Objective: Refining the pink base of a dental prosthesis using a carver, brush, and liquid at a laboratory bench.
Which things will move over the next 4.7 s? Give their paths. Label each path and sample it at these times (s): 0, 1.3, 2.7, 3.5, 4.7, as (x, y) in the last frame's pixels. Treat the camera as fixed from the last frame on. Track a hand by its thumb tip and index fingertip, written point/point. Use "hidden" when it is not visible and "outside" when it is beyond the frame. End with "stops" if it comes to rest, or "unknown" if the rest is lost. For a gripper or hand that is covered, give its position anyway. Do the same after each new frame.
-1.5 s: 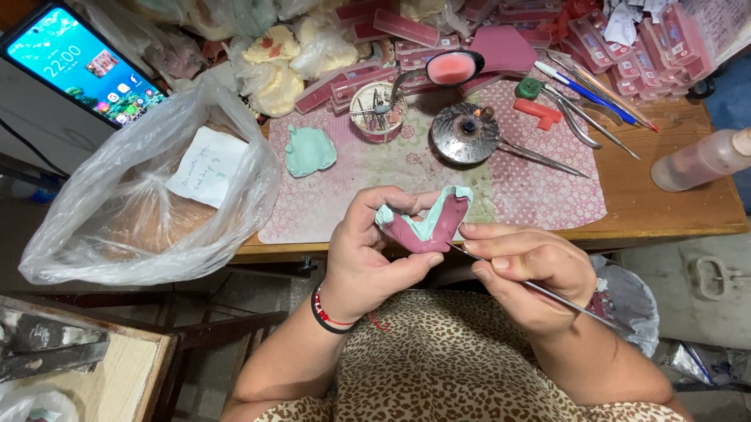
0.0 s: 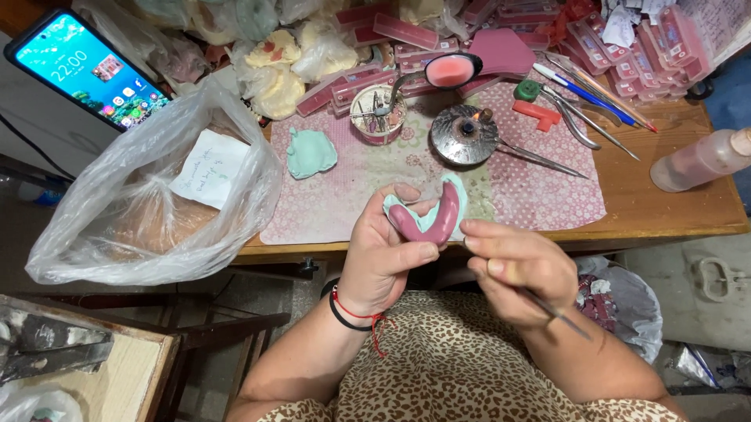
green dental cast with pink wax rim: (428, 217) (423, 212) (422, 215) (435, 212) (437, 200)
metal scalpel carver: (534, 299) (508, 293) (510, 296) (533, 282) (611, 252)
plastic bottle with nozzle and pink liquid: (703, 161) (703, 161) (703, 161) (703, 161) (578, 206)
left hand: (437, 250)/(411, 199) (444, 241)/(401, 208) (425, 246)/(404, 220) (444, 234)/(414, 205) (446, 227)/(412, 156)
right hand: (467, 261)/(483, 274) (461, 260)/(477, 271) (456, 263)/(471, 275) (490, 261)/(512, 265) (543, 232)/(610, 226)

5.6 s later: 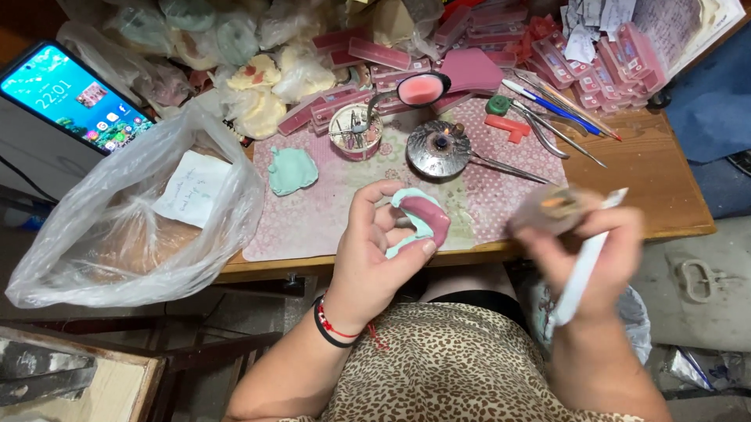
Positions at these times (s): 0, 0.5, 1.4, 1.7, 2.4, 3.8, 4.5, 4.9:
green dental cast with pink wax rim: (422, 219) (428, 233) (419, 230) (417, 233) (420, 237) (416, 242) (420, 253) (420, 262)
metal scalpel carver: (588, 257) (685, 210) (503, 305) (503, 304) (501, 304) (521, 305) (531, 306) (529, 304)
plastic bottle with nozzle and pink liquid: (552, 215) (666, 166) stops
left hand: (431, 246)/(403, 194) (440, 246)/(430, 211) (435, 241)/(414, 215) (434, 242)/(413, 215) (433, 244)/(415, 218) (433, 259)/(422, 227) (431, 271)/(430, 231) (433, 276)/(437, 233)
right hand: (526, 234)/(584, 228) (641, 174)/(703, 178) (458, 272)/(468, 267) (457, 269)/(480, 274) (456, 264)/(477, 277) (458, 272)/(479, 287) (463, 290)/(487, 298) (466, 297)/(491, 301)

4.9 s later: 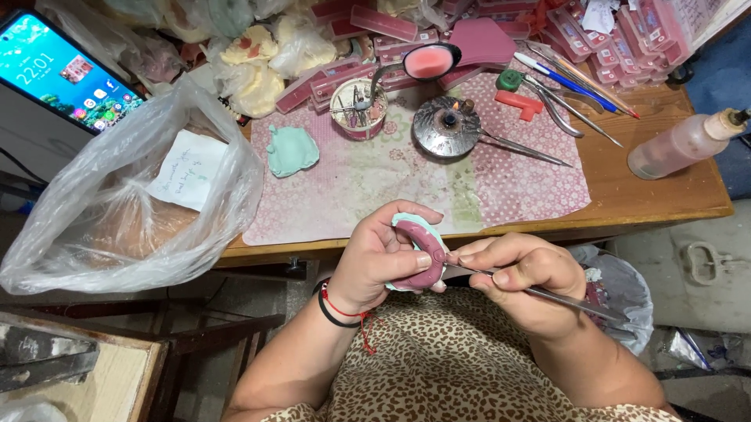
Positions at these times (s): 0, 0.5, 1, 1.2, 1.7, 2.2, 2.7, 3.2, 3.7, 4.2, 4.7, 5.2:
green dental cast with pink wax rim: (422, 249) (425, 254) (425, 257) (429, 256) (423, 236) (428, 239) (431, 239) (432, 236) (448, 244) (444, 245) (440, 245) (415, 232)
metal scalpel carver: (535, 292) (530, 299) (529, 310) (534, 308) (496, 287) (487, 284) (492, 286) (521, 277) (540, 287) (679, 314) (612, 337) (527, 295)
left hand: (435, 263)/(440, 218) (427, 265)/(432, 223) (428, 265)/(432, 226) (432, 268)/(436, 224) (432, 245)/(420, 213) (438, 242)/(432, 218) (443, 244)/(436, 219) (448, 248)/(438, 219) (457, 255)/(445, 221) (449, 267)/(447, 214) (446, 268)/(442, 214) (427, 253)/(412, 206)
right hand: (470, 284)/(496, 289) (480, 291)/(503, 289) (478, 296)/(500, 295) (487, 297)/(509, 294) (449, 250)/(484, 273) (449, 236)/(479, 269) (464, 239)/(493, 271) (466, 237)/(511, 255) (486, 248)/(534, 264) (655, 285)/(682, 288) (566, 295)/(535, 268) (482, 282)/(491, 262)

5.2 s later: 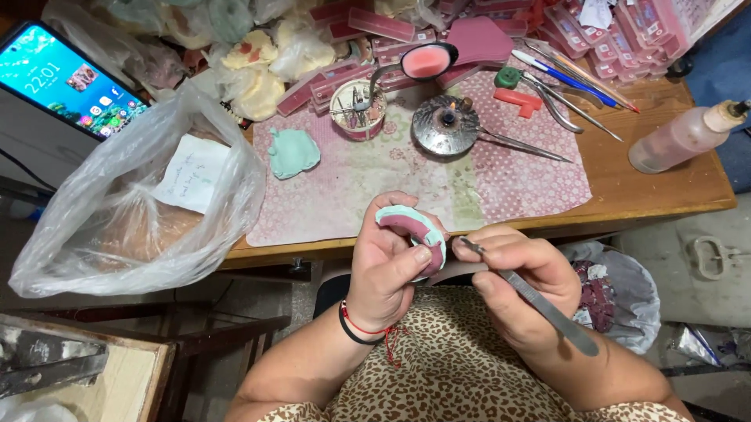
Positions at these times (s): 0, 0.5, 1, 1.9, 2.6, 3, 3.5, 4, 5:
green dental cast with pink wax rim: (417, 232) (406, 232) (407, 238) (411, 243) (407, 243) (406, 245) (413, 247) (412, 248) (418, 246)
metal scalpel carver: (528, 293) (514, 306) (517, 311) (522, 317) (517, 310) (513, 312) (504, 320) (496, 321) (533, 309)
left hand: (428, 253)/(413, 207) (426, 258)/(400, 214) (423, 263)/(403, 219) (426, 272)/(408, 226) (418, 267)/(403, 224) (418, 266)/(401, 225) (418, 266)/(408, 222) (419, 266)/(407, 223) (430, 259)/(418, 230)
right hand: (483, 280)/(492, 261) (460, 284)/(482, 283) (458, 290)/(482, 293) (461, 296)/(487, 301) (454, 290)/(479, 293) (453, 289)/(477, 294) (454, 286)/(475, 298) (454, 292)/(471, 300) (478, 284)/(501, 285)

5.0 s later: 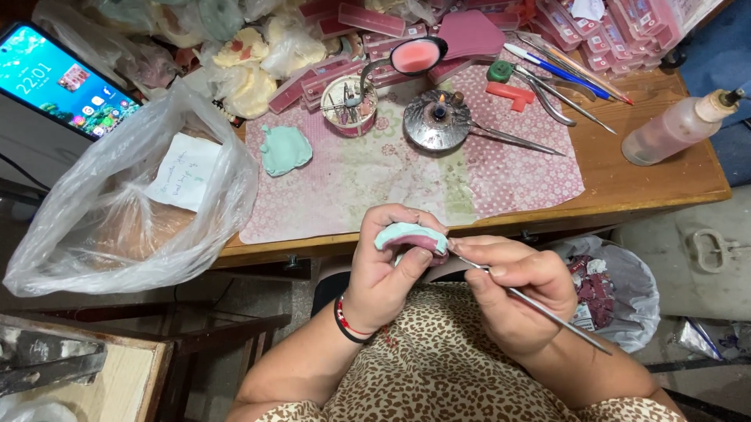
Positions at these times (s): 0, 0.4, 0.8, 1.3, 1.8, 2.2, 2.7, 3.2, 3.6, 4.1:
green dental cast with pink wax rim: (412, 239) (410, 251) (409, 255) (407, 248) (405, 243) (397, 238) (233, 211) (172, 197) (159, 210) (159, 210)
metal scalpel carver: (528, 301) (518, 306) (515, 312) (519, 309) (549, 282) (551, 292) (553, 225) (548, 211) (561, 188) (551, 124)
left hand: (425, 253)/(412, 224) (426, 253)/(409, 240) (424, 256)/(409, 244) (419, 258)/(405, 234) (401, 232)/(404, 213) (394, 234)/(397, 206) (259, 249)/(187, 190) (183, 220)/(154, 175) (264, 188)/(241, 127) (297, 185)/(295, 110)
right hand: (473, 278)/(496, 278) (464, 281)/(485, 280) (457, 278)/(478, 286) (467, 274)/(485, 279) (515, 264)/(528, 256) (530, 262)/(517, 241) (530, 186)/(516, 171) (520, 170)/(506, 155) (572, 156)/(565, 143) (559, 148)/(560, 136)

